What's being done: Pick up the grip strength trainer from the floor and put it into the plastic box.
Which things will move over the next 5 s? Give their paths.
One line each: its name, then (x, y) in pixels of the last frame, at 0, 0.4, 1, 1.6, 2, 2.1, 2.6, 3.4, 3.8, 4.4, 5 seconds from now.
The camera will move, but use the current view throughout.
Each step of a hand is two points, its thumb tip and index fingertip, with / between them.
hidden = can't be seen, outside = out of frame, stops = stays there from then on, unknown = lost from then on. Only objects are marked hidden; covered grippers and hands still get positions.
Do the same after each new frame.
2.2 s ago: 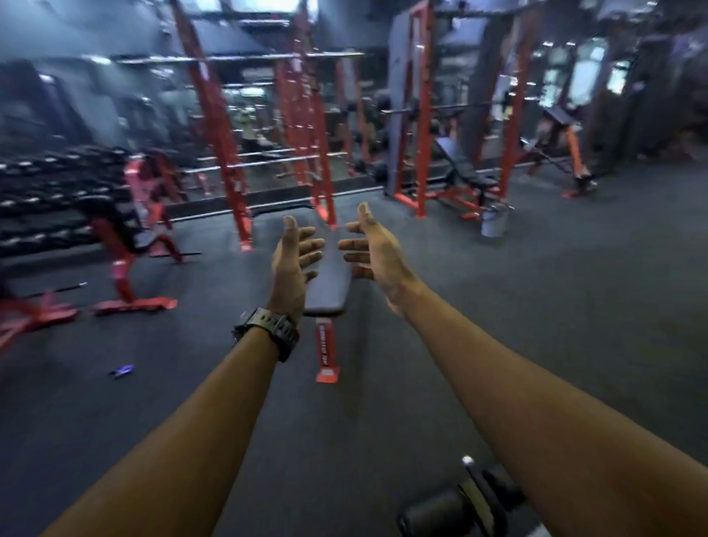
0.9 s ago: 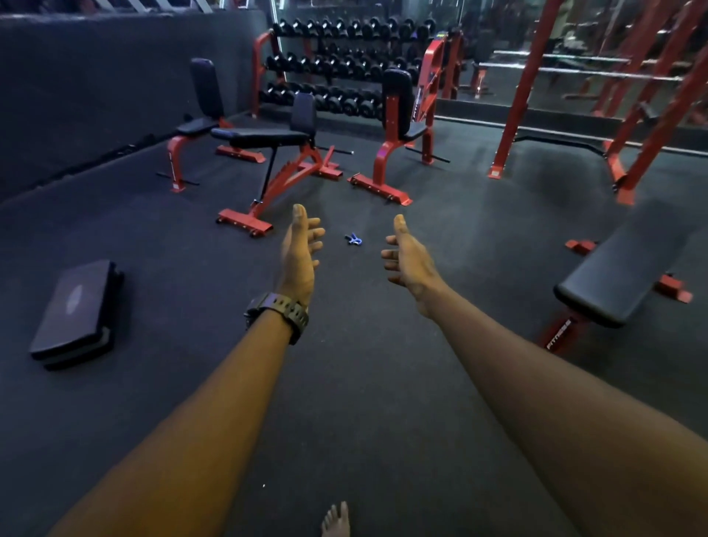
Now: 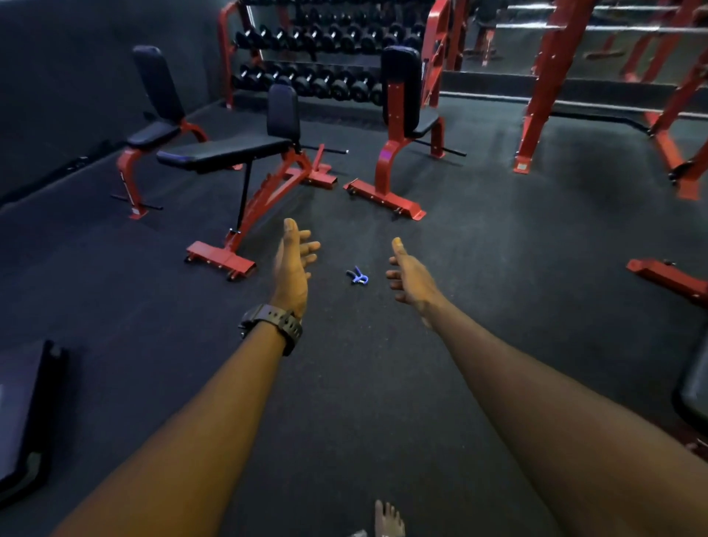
blue grip strength trainer: (358, 277) (358, 277) (358, 277) (358, 277) (359, 276) (358, 273) (373, 171) (510, 33) outside hidden hidden
left hand: (290, 219)/(315, 229) (306, 159)/(318, 174) (330, 159)/(337, 173) (354, 264)/(356, 256) (352, 274)/(359, 268) (352, 272)/(355, 266) (373, 176)/(370, 176) (515, 65)/(522, 60) outside unknown
right hand: (393, 233)/(385, 267) (370, 179)/(367, 200) (367, 181)/(369, 193) (361, 269)/(363, 259) (360, 279)/(365, 269) (358, 268)/(366, 263) (385, 155)/(380, 168) (600, 14)/(581, 55) outside unknown

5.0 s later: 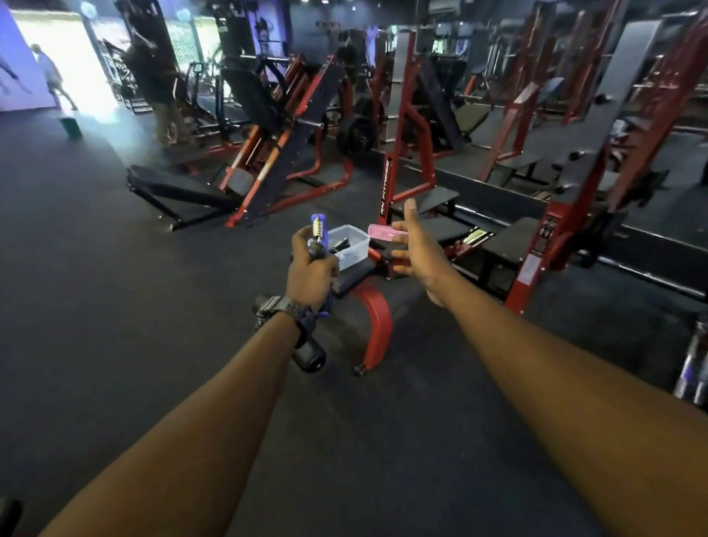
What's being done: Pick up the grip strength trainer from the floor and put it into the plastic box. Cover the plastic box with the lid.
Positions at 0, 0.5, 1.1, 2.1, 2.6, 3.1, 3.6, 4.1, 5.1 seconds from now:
blue grip strength trainer: (319, 240) (368, 200) (363, 176) (337, 188) (339, 230) (338, 248) stops
left hand: (337, 263)/(323, 231) (380, 216)/(368, 188) (376, 178)/(361, 164) (334, 186)/(324, 184) (333, 232)/(327, 232) (329, 247)/(327, 247) (328, 222)/(323, 227) (329, 197)/(335, 208) (390, 210)/(394, 224)
right hand: (410, 202)/(389, 222) (416, 172)/(398, 194) (384, 161)/(375, 179) (352, 191)/(340, 182) (351, 227)/(341, 223) (351, 247)/(342, 241) (337, 209)/(341, 219) (347, 197)/(345, 213) (413, 213)/(410, 225)

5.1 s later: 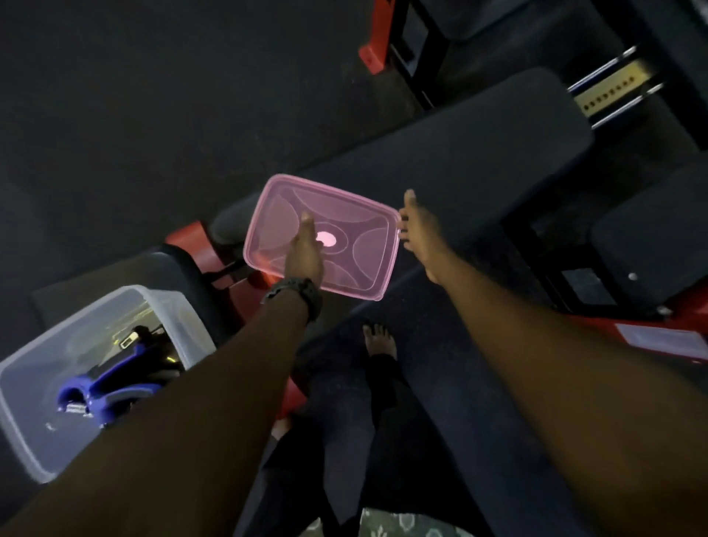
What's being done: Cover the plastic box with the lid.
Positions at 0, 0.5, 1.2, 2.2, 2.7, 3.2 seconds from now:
pink plastic lid: (324, 237) (322, 237) (26, 309) (74, 394) (92, 376) (97, 373)
left hand: (307, 208)/(326, 233) (289, 257)/(300, 271) outside/(51, 325) outside (10, 410)/(6, 399) (12, 412)/(21, 399)
right hand: (407, 190)/(391, 220) (342, 196)/(343, 194) (17, 249)/(23, 228) (120, 356)/(146, 310) (133, 342)/(159, 301) (155, 323)/(161, 295)

